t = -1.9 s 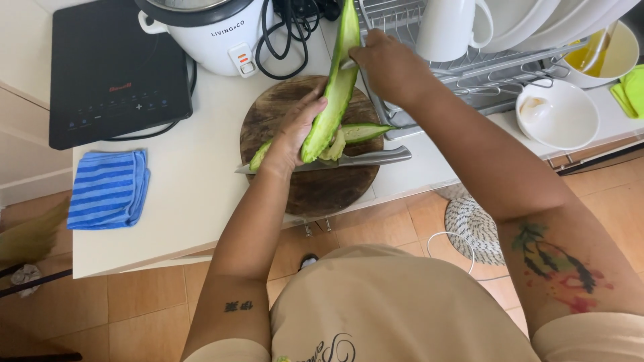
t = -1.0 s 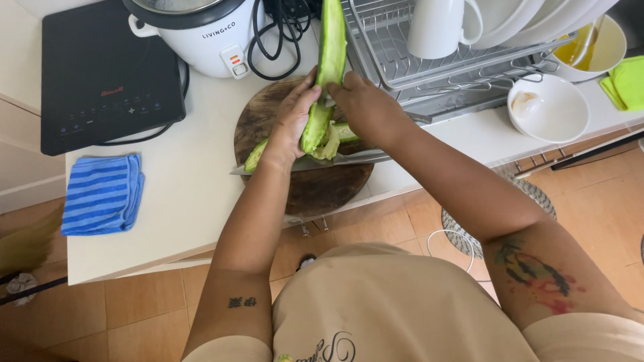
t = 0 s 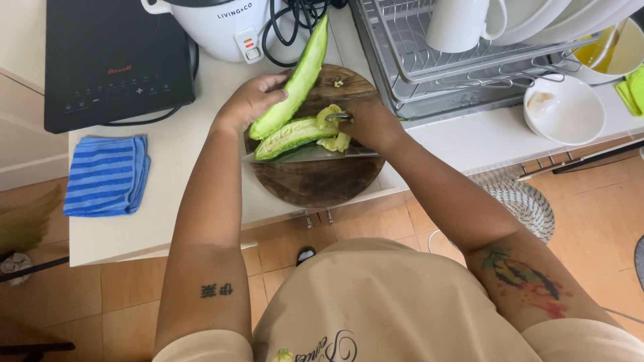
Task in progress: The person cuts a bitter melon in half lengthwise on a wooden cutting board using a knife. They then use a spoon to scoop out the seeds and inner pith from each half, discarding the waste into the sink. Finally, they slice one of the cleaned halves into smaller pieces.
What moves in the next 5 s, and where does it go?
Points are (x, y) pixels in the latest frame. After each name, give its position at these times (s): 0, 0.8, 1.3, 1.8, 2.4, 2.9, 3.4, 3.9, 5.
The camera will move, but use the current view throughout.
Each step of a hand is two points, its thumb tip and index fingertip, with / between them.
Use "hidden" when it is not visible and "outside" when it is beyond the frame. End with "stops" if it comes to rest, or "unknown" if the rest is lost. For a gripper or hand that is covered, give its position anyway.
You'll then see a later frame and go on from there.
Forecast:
bitter melon half: (299, 83) (291, 94) stops
bitter melon half: (310, 129) (314, 126) (304, 116) (310, 73) (299, 70) (330, 102) (340, 104) (342, 103) (349, 98)
metal spoon: (342, 118) (349, 95) (355, 90) (360, 95) (358, 81) (342, 20) (345, 25) (349, 38) (354, 36)
pile of melon pith and seeds: (333, 129) (333, 83) (371, 83) stops
left hand: (287, 94)/(290, 77) (310, 126)/(298, 99) (296, 140)/(289, 101) (296, 86)/(297, 36) (277, 55)/(292, 44) (316, 69)/(317, 57) (339, 82)/(321, 58) (339, 76)/(324, 51) (344, 67)/(334, 45)
right hand: (338, 128)/(352, 119) (350, 105)/(352, 91) (359, 99)/(363, 90) (344, 107)/(347, 99) (342, 96)/(343, 75) (345, 30)/(338, 13) (357, 34)/(360, 26) (363, 45)/(359, 41) (359, 47)/(366, 39)

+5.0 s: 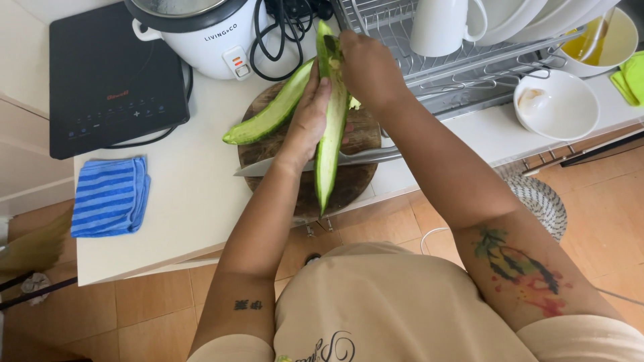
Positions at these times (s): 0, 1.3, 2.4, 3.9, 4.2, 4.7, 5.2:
bitter melon half: (334, 109) (317, 96) (309, 71) (308, 72) (315, 70) (310, 59) (302, 63)
metal spoon: (336, 48) hidden hidden hidden (331, 69) (317, 60) (320, 87)
left hand: (326, 79)/(317, 58) (306, 58)/(294, 46) (290, 32)/(282, 13) (276, 31)/(300, 35) (284, 38)/(301, 37) (290, 53)/(297, 50) (280, 50)/(292, 47)
right hand: (341, 58)/(348, 50) (341, 104)/(335, 92) (333, 98)/(328, 89) (337, 102)/(330, 96) (322, 81)/(324, 84) (328, 63)/(332, 57) (331, 92)/(328, 87)

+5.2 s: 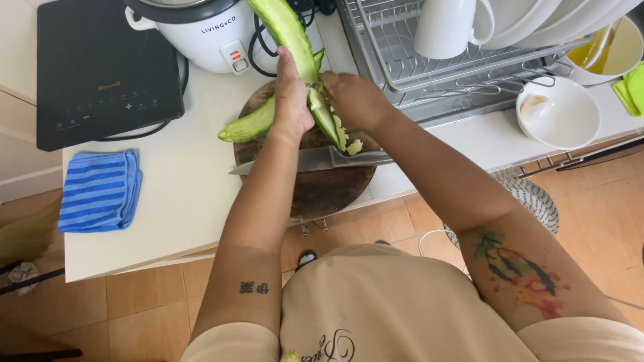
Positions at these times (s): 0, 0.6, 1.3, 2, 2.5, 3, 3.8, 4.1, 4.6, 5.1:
bitter melon half: (303, 60) (304, 60) (301, 61) (302, 58) (317, 46) (301, 50) (308, 51) (304, 47) (317, 44) (329, 47)
metal spoon: (321, 86) (328, 77) (327, 105) (331, 92) (334, 82) (324, 84) (368, 136) (365, 145) hidden hidden
left hand: (281, 47)/(294, 43) (281, 51)/(284, 43) (279, 50)/(285, 43) (277, 43)/(282, 34) (305, 51)/(304, 49) (284, 54)/(291, 35) (291, 53)/(299, 36) (287, 51)/(293, 35) (298, 37)/(318, 36) (313, 48)/(327, 46)
right hand: (332, 91)/(330, 86) (334, 82)/(342, 80) (332, 112)/(333, 107) (337, 111)/(331, 107) (328, 90)/(331, 94) (335, 94)/(338, 86) (335, 109)/(339, 115) (329, 111)/(337, 120) (342, 93)/(336, 86) (348, 107)/(330, 92)

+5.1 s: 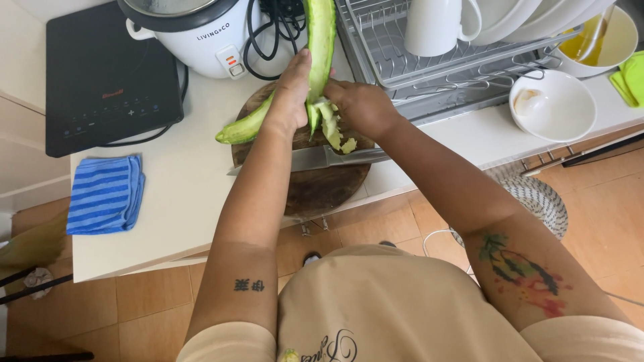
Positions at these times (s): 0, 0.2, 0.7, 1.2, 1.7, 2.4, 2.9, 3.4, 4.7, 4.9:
bitter melon half: (321, 48) (316, 43) (326, 63) (324, 58) (314, 67) (331, 80) (317, 74) (326, 53) (315, 72) (308, 76)
metal spoon: hidden hidden hidden hidden hidden hidden hidden (326, 106) (363, 105) (350, 107)
left hand: (305, 49)/(319, 47) (308, 55)/(303, 45) (304, 73)/(315, 57) (302, 70)/(310, 52) (294, 79)/(302, 63) (307, 89)/(315, 82) (301, 82)/(304, 69) (317, 76)/(312, 51) (321, 89)/(296, 52) (310, 98)/(294, 54)
right hand: (340, 106)/(322, 91) (340, 97)/(329, 83) (326, 104)/(319, 99) (326, 103)/(311, 93) (313, 110)/(307, 106) (316, 114)/(307, 113) (306, 111)/(319, 106) (313, 113)/(326, 128) (352, 115)/(360, 108) (348, 115)/(350, 95)

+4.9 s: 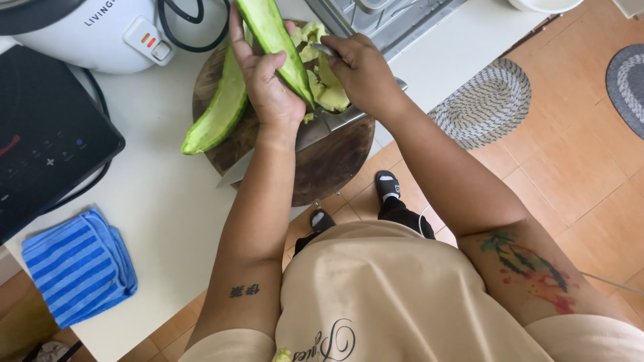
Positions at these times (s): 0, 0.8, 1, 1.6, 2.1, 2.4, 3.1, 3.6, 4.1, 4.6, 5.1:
bitter melon half: (268, 30) (254, 24) (257, 25) (270, 16) (270, 13) (262, 16) (244, 15) (245, 11) (233, 23) (232, 25) (243, 25)
metal spoon: (330, 52) (303, 75) (305, 77) (317, 68) (310, 69) (306, 65) (301, 71) (320, 67) (337, 79) (335, 66) (325, 60)
pile of melon pith and seeds: (322, 72) (322, 72) (322, 72) (322, 72) (322, 72) (322, 72) (322, 72) (322, 72) (307, 43) (306, 39) (325, 57)
left hand: (282, 59)/(236, 3) (238, 50)/(233, 21) (240, 47)/(235, 16) (252, 39)/(251, 10) (248, 24)/outside (239, 27)/(238, 2) (223, 26)/(218, 2) (219, 13)/outside (221, 39)/(207, 14) (222, 43)/(206, 21) (236, 42)/(222, 22)
right hand: (331, 63)/(325, 36) (314, 82)/(319, 73) (309, 80)/(316, 73) (307, 75)/(321, 83) (307, 76)/(317, 68) (310, 71)/(313, 63) (302, 76)/(311, 73) (322, 71)/(323, 68) (307, 120)/(313, 64) (316, 72)/(321, 43) (330, 66)/(317, 52)

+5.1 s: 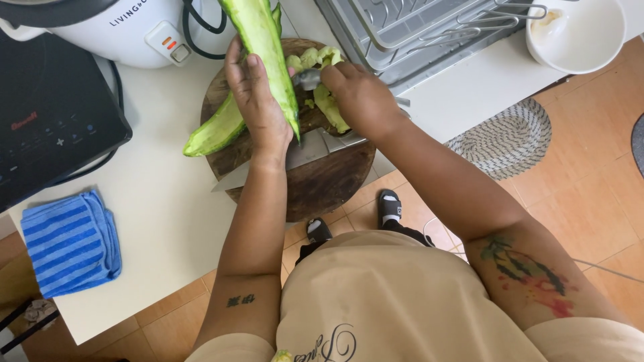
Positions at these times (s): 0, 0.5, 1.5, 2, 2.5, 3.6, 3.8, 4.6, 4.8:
bitter melon half: (230, 111) (230, 111) (230, 111) (230, 111) (230, 111) (230, 111) (230, 111) (248, 100) (239, 120)
bitter melon half: (261, 42) (272, 45) (184, 184) (257, 172) (273, 179) (271, 181) (266, 178) (277, 149) (277, 149)
metal spoon: (337, 84) (348, 110) stops
steel kitchen knife: (316, 145) (316, 145) (329, 141) (340, 122) (356, 118) (351, 138) (361, 146) (369, 111) (365, 109)
left hand: (251, 58)/(242, 35) (264, 64)/(247, 35) (189, 182)/(175, 175) (268, 185)/(268, 177) (359, 166)/(329, 126) (320, 132)/(313, 120) (315, 129)/(303, 114) (282, 80)/(248, 38) (267, 110)/(246, 68)
right hand: (341, 90)/(330, 75) (301, 85)/(305, 58) (349, 152)/(332, 129) (365, 135)/(373, 115) (377, 137)/(385, 122) (365, 153)/(372, 142) (378, 158)/(382, 150) (376, 127)/(391, 114) (372, 125)/(386, 110)

